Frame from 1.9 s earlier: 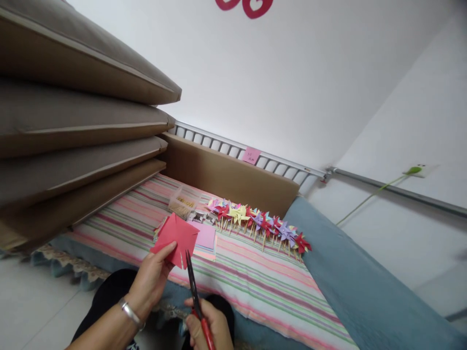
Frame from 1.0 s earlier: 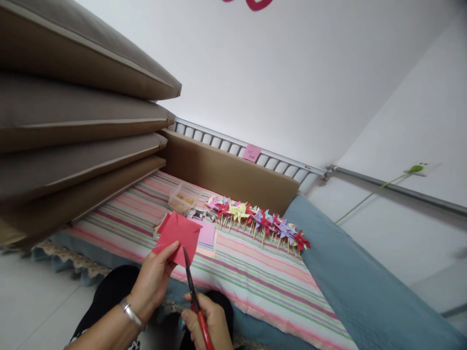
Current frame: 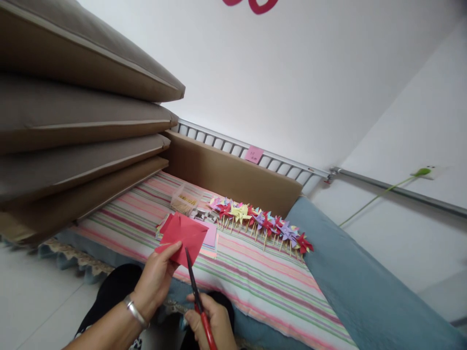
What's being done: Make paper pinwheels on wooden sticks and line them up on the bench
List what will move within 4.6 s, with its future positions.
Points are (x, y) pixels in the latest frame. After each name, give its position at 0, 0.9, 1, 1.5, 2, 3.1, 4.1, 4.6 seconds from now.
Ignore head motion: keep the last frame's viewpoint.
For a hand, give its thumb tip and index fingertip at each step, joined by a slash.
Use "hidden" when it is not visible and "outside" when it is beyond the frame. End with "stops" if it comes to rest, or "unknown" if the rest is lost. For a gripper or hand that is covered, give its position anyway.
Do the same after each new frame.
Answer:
red paper square with diagonal cuts: (184, 238) (181, 239) (182, 239) (181, 244) (193, 257) (181, 252) (176, 245) (188, 277)
red-handled scissors: (198, 299) (198, 299) (198, 299) (222, 304) (220, 265) (203, 317) (205, 317) (220, 265)
left hand: (184, 242)/(181, 243) (185, 243)/(182, 244) (185, 243)/(183, 244) (182, 244)/(182, 238) (195, 261)/(198, 257) (183, 251)/(185, 248) (180, 247)/(182, 245) (191, 272)/(194, 270)
right hand: (181, 309)/(183, 303) (182, 312)/(183, 303) (183, 311)/(183, 302) (206, 306)/(208, 286) (205, 264)/(211, 251) (187, 323)/(186, 319) (197, 334)/(192, 313) (205, 269)/(209, 251)

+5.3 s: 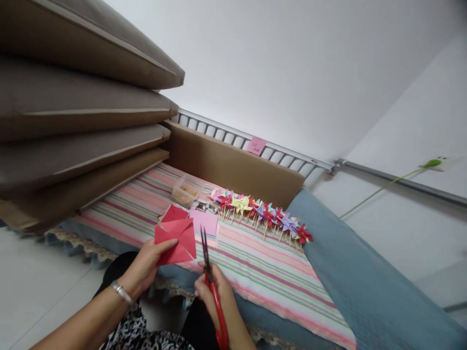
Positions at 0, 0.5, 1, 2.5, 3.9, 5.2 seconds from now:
red-handled scissors: (211, 280) (208, 306) (208, 303) (209, 303) (226, 289) (205, 294)
right hand: (195, 280)/(197, 266) (195, 312)/(192, 306) (196, 311)/(195, 306) (195, 310)/(194, 307) (213, 287)/(214, 276) (189, 296)/(190, 282)

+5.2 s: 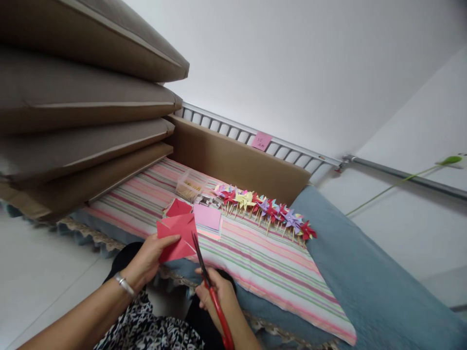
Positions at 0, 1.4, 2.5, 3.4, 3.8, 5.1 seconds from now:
red paper square with diagonal cuts: (177, 237) (180, 241) (182, 241) (176, 235) (184, 250) (180, 240)
red-handled scissors: (209, 284) (214, 293) (216, 294) (229, 283) (229, 253) (210, 245)
left hand: (183, 236)/(183, 231) (185, 239)/(186, 234) (187, 240)/(189, 234) (181, 233)/(182, 228) (189, 249)/(191, 246) (184, 237)/(187, 234)
right hand: (193, 285)/(194, 272) (201, 301)/(200, 295) (204, 303)/(203, 298) (225, 290)/(221, 280) (223, 247)/(220, 242) (199, 242)/(204, 233)

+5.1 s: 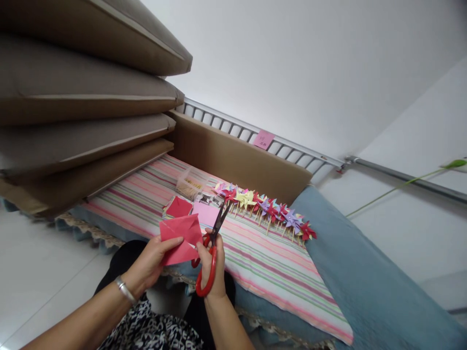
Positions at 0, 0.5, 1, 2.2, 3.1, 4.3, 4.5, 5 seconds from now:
red paper square with diagonal cuts: (182, 239) (173, 231) (176, 235) (180, 236) (173, 227) (188, 241) (188, 247) (211, 226)
red-handled scissors: (212, 245) (213, 276) (213, 289) (216, 286) (254, 255) stops
left hand: (186, 237)/(189, 234) (177, 231)/(178, 228) (179, 233)/(181, 229) (184, 234)/(186, 229) (175, 227)/(175, 224) (187, 236)/(191, 235) (192, 244)/(193, 242) (210, 228)/(211, 221)
right hand: (200, 242)/(206, 232) (197, 279)/(197, 268) (200, 298)/(198, 290) (202, 294)/(201, 291) (251, 257)/(253, 250) (190, 244)/(187, 236) (197, 249)/(192, 242) unknown

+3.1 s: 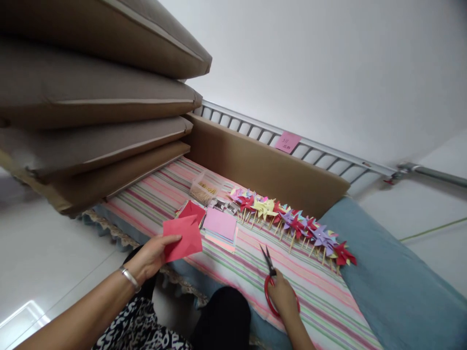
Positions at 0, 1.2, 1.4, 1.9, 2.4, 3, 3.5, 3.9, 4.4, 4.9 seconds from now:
red paper square with diagonal cuts: (182, 237) (197, 259) (197, 266) (224, 243) (259, 266) (214, 257) (208, 257) (218, 267) (226, 274) (225, 273)
left hand: (184, 238)/(185, 235) (196, 253)/(201, 252) (201, 264)/(203, 259) (223, 246)/(224, 237) (248, 270)/(257, 267) (215, 261)/(217, 255) (213, 264)/(212, 261) (226, 274)/(225, 270) (236, 284)/(234, 280) (234, 285)/(232, 276)
right hand: (271, 280)/(272, 270) (199, 264)/(197, 251) (207, 270)/(202, 260) unknown

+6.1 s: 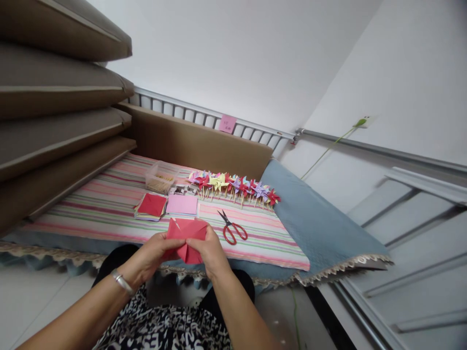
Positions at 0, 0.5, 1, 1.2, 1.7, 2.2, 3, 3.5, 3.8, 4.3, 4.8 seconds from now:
red paper square with diagonal cuts: (187, 239) (178, 229) (178, 230) (178, 230) (177, 230) (183, 239) (185, 231) (174, 231) (179, 233) stops
left hand: (188, 239)/(189, 240) (182, 231)/(183, 227) (181, 230)/(183, 228) (180, 230)/(182, 229) (182, 232)/(182, 229) (186, 239)/(188, 234) (188, 235)/(188, 233) (177, 231)/(176, 230) (181, 234)/(181, 234) (186, 238)/(184, 240) (185, 237)/(186, 237)
right hand: (187, 238)/(194, 220) (186, 238)/(186, 239) (186, 237)/(184, 241) (186, 237)/(184, 241) (185, 237)/(184, 242) (184, 238)/(194, 216) (188, 230)/(196, 220) (193, 250)/(184, 239) (189, 249)/(179, 246) (187, 241)/(186, 246) (187, 239)/(188, 247)

